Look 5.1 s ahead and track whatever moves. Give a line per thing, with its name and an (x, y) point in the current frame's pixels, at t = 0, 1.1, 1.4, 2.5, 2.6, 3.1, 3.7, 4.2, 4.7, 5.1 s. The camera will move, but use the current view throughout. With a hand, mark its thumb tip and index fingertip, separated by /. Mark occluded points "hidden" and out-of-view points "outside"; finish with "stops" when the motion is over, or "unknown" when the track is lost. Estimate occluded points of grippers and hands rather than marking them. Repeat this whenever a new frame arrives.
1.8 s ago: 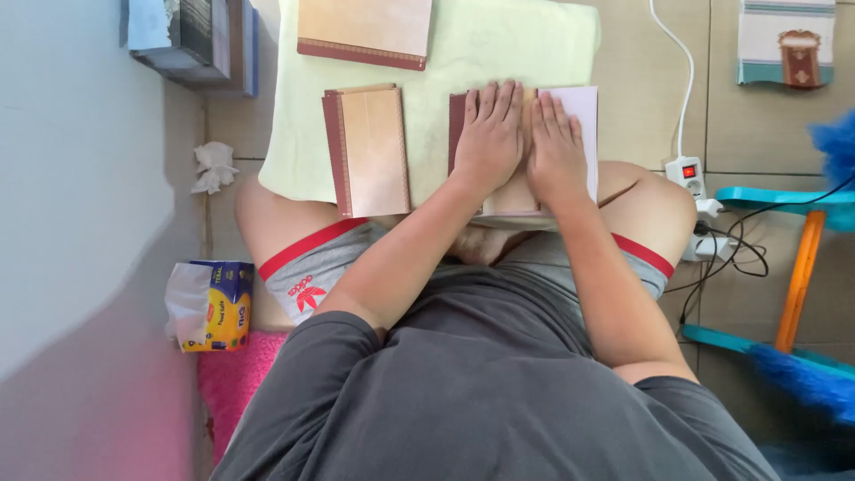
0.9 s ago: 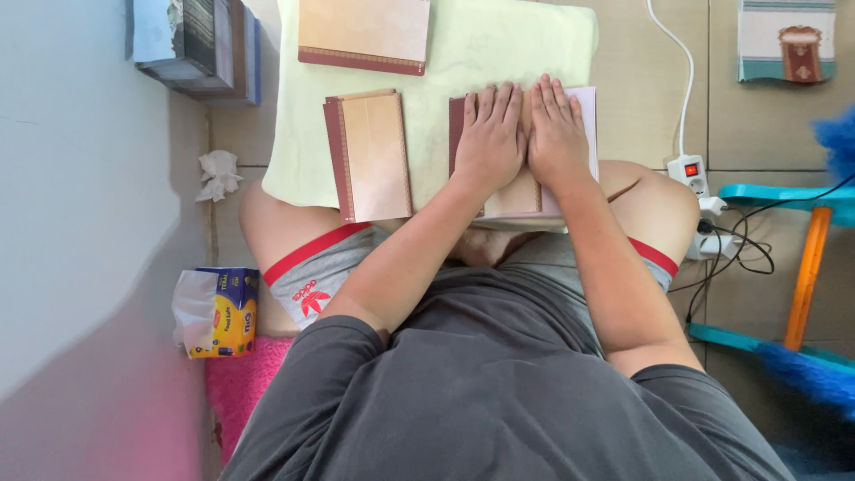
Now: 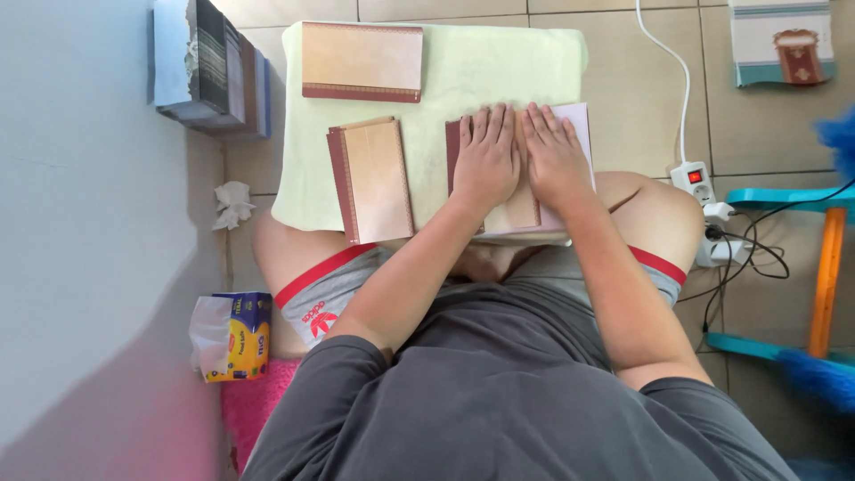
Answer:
tan and maroon paper card: (501, 174) (399, 167) (379, 180) stops
tan and maroon paper card: (578, 131) (578, 131) (578, 131) (520, 163) (510, 163) (498, 169) stops
left hand: (515, 148)/(511, 111) (405, 210)/(432, 184) (441, 251)/(416, 189) (526, 186)/(524, 154) (514, 176)/(511, 139) (520, 161)/(530, 123) (523, 158)/(520, 115) (523, 160)/(525, 115) (518, 153)/(512, 111) (520, 152)/(525, 106)
right hand: (531, 153)/(522, 114) (545, 197)/(535, 194) (531, 213)/(537, 195) (543, 209)/(528, 178) (533, 207)/(524, 181) (533, 212)/(522, 185) (537, 204)/(533, 166) (538, 211)/(539, 173) (532, 171)/(531, 135) (535, 166)/(529, 131)

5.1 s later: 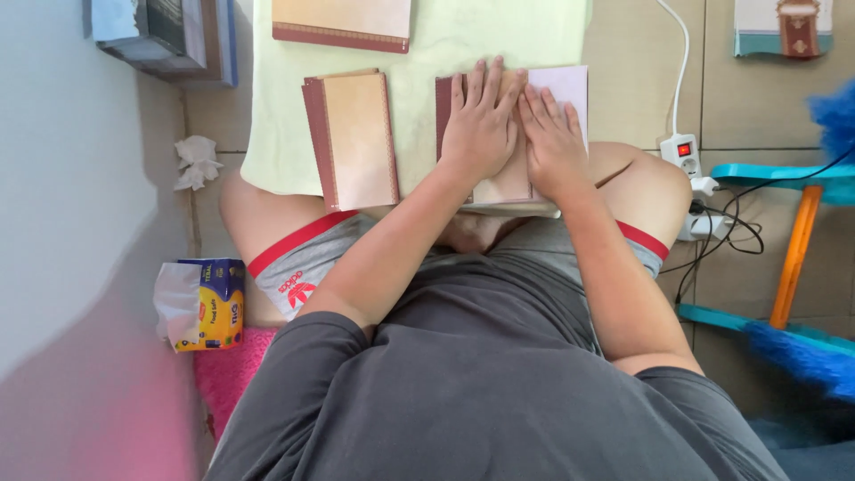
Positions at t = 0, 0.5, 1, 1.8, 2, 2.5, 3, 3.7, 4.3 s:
tan and maroon paper card: (492, 139) (490, 141) (490, 141) (492, 141) (493, 141) (448, 159) (353, 146) (356, 138) (356, 138)
tan and maroon paper card: (569, 91) (569, 91) (569, 91) (569, 91) (569, 91) (569, 91) (569, 91) (541, 79) (534, 103)
left hand: (511, 119)/(517, 67) (508, 116)/(502, 68) (513, 114)/(502, 67) (515, 116)/(506, 69) (522, 137)/(526, 87) (471, 203)/(489, 171) (445, 162)/(430, 138) (528, 171)/(533, 126) (520, 142)/(527, 133)
right hand: (527, 134)/(521, 95) (528, 188)/(523, 147) (524, 143)/(521, 105) (523, 144)/(524, 107) (530, 188)/(530, 149) (538, 173)/(536, 175) (525, 181)/(538, 182) (569, 167)/(589, 132) (540, 176)/(520, 164)

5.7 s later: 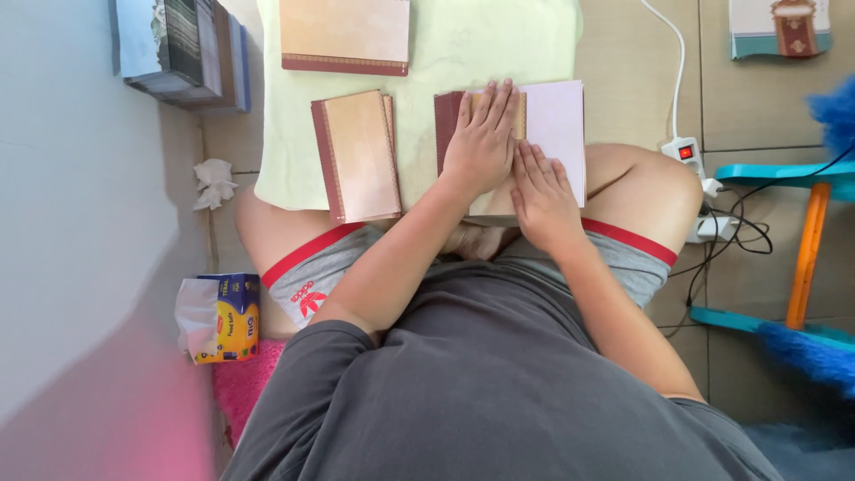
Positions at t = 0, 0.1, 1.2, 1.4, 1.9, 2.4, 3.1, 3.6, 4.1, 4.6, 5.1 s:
tan and maroon paper card: (490, 154) (490, 154) (489, 150) (487, 149) (487, 150) (486, 149) (486, 147) (478, 163) (364, 143) (355, 155) (355, 155)
tan and maroon paper card: (556, 128) (556, 128) (556, 128) (556, 128) (556, 128) (556, 128) (556, 128) (556, 128) (556, 128) (556, 128) (503, 149)
left hand: (511, 136)/(511, 90) (512, 133)/(513, 90) (511, 127)/(502, 83) (511, 128)/(502, 82) (509, 127)/(501, 82) (510, 127)/(498, 85) (509, 124)/(496, 83) (512, 218)/(523, 159) (398, 186)/(404, 149) (515, 157)/(527, 122) (521, 172)/(528, 129)
right hand: (512, 189)/(518, 150) (513, 169)/(520, 131) (525, 174)/(520, 133) (524, 170)/(521, 132) (527, 187)/(528, 147) (520, 141)/(522, 102) (520, 139)/(522, 101) (542, 187)/(525, 161) (534, 180)/(532, 156) (535, 188)/(531, 153) (568, 167)/(586, 139)

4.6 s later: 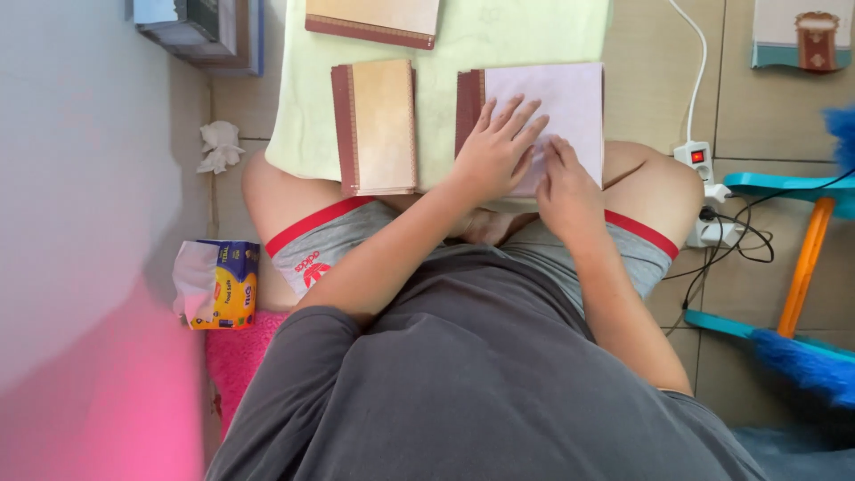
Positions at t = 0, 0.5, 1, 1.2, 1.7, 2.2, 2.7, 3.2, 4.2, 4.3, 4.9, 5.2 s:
tan and maroon paper card: (533, 132) (528, 135) (521, 136) (520, 135) (505, 139) stops
left hand: (530, 149)/(546, 115) (534, 165)/(546, 123) (543, 144)/(542, 128) (544, 148)/(539, 127) (509, 143)/(512, 84) (531, 125)/(534, 78) (534, 116)/(533, 72) (539, 112)/(535, 72) (531, 115)/(523, 68) stops
right hand: (548, 182)/(547, 146) (581, 164)/(601, 139) (543, 186)/(551, 151) (536, 192)/(554, 148) (537, 175)/(528, 142) (537, 181)/(534, 142) (536, 120)/(543, 82) (540, 144)/(548, 106) (541, 163)/(542, 120) (541, 180)/(542, 140) (540, 158)/(538, 119) (539, 151)/(537, 113)

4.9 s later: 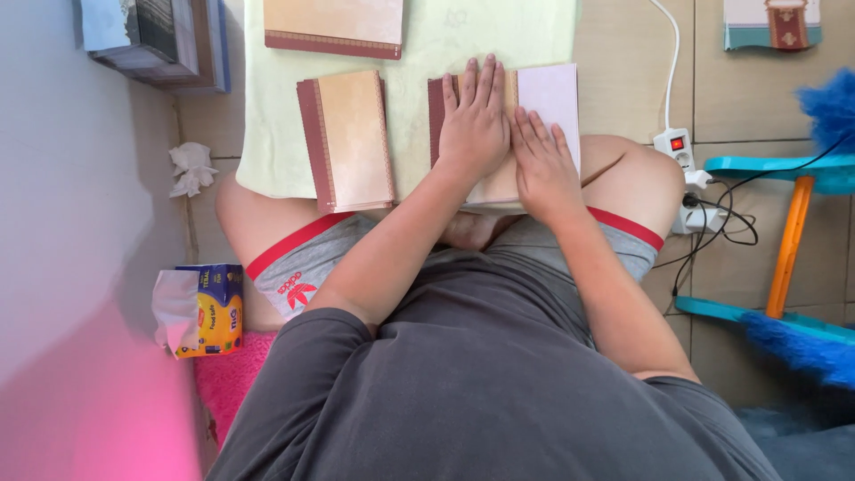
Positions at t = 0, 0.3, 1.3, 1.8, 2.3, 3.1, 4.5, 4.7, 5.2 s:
tan and maroon paper card: (481, 139) (479, 136) (440, 163) (364, 148) stops
tan and maroon paper card: (549, 102) (549, 102) (549, 102) (549, 102) (549, 102) (506, 133) (473, 139) (475, 138) (483, 136)
left hand: (505, 111)/(495, 64) (505, 110)/(493, 63) (452, 204)/(477, 176) (425, 227)/(429, 168) (477, 213)/(460, 216) (512, 159)/(516, 118) (504, 127)/(500, 83) (498, 121)/(492, 74) (504, 125)/(492, 77)
right hand: (518, 156)/(513, 117) (517, 149)/(512, 111) (532, 157)/(527, 123) (529, 160)/(525, 124) (523, 164)/(522, 131) (553, 156)/(579, 127) (509, 135)/(509, 100) (513, 154)/(519, 115) (518, 110)/(516, 73)

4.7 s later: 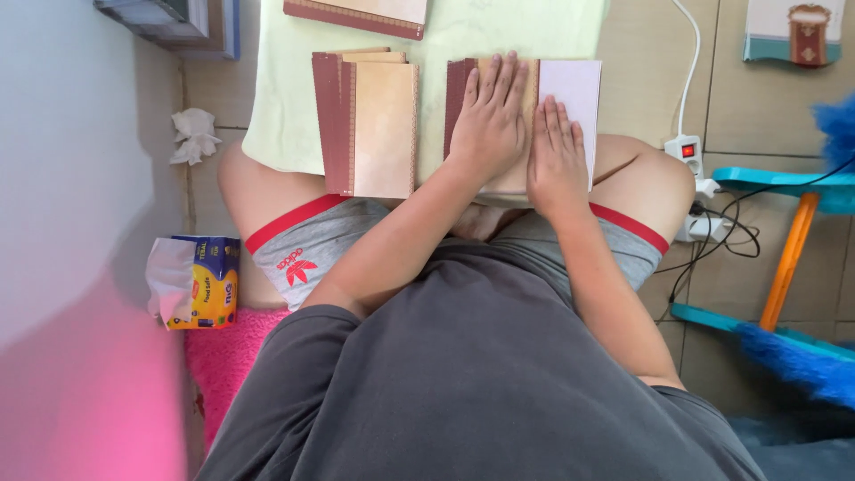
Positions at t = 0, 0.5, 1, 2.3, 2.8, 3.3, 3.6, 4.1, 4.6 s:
tan and maroon paper card: (500, 127) (505, 127) (505, 128) (508, 125) (504, 125) (507, 120) (507, 121) (482, 144) (387, 113)
left hand: (520, 112)/(519, 63) (526, 117)/(519, 66) (529, 119)/(520, 64) (530, 99)/(530, 51) (530, 101)/(524, 52) (534, 104)/(526, 53) (536, 175)/(546, 132) (490, 198)/(507, 161) (423, 185)/(429, 124)
right hand: (532, 148)/(542, 107) (541, 103)/(543, 64) (538, 174)/(536, 134) (542, 182)/(548, 143) (541, 145)/(539, 104) (539, 90)/(538, 53) (573, 82)/(572, 27) (556, 123)/(540, 97) (550, 123)/(538, 101)

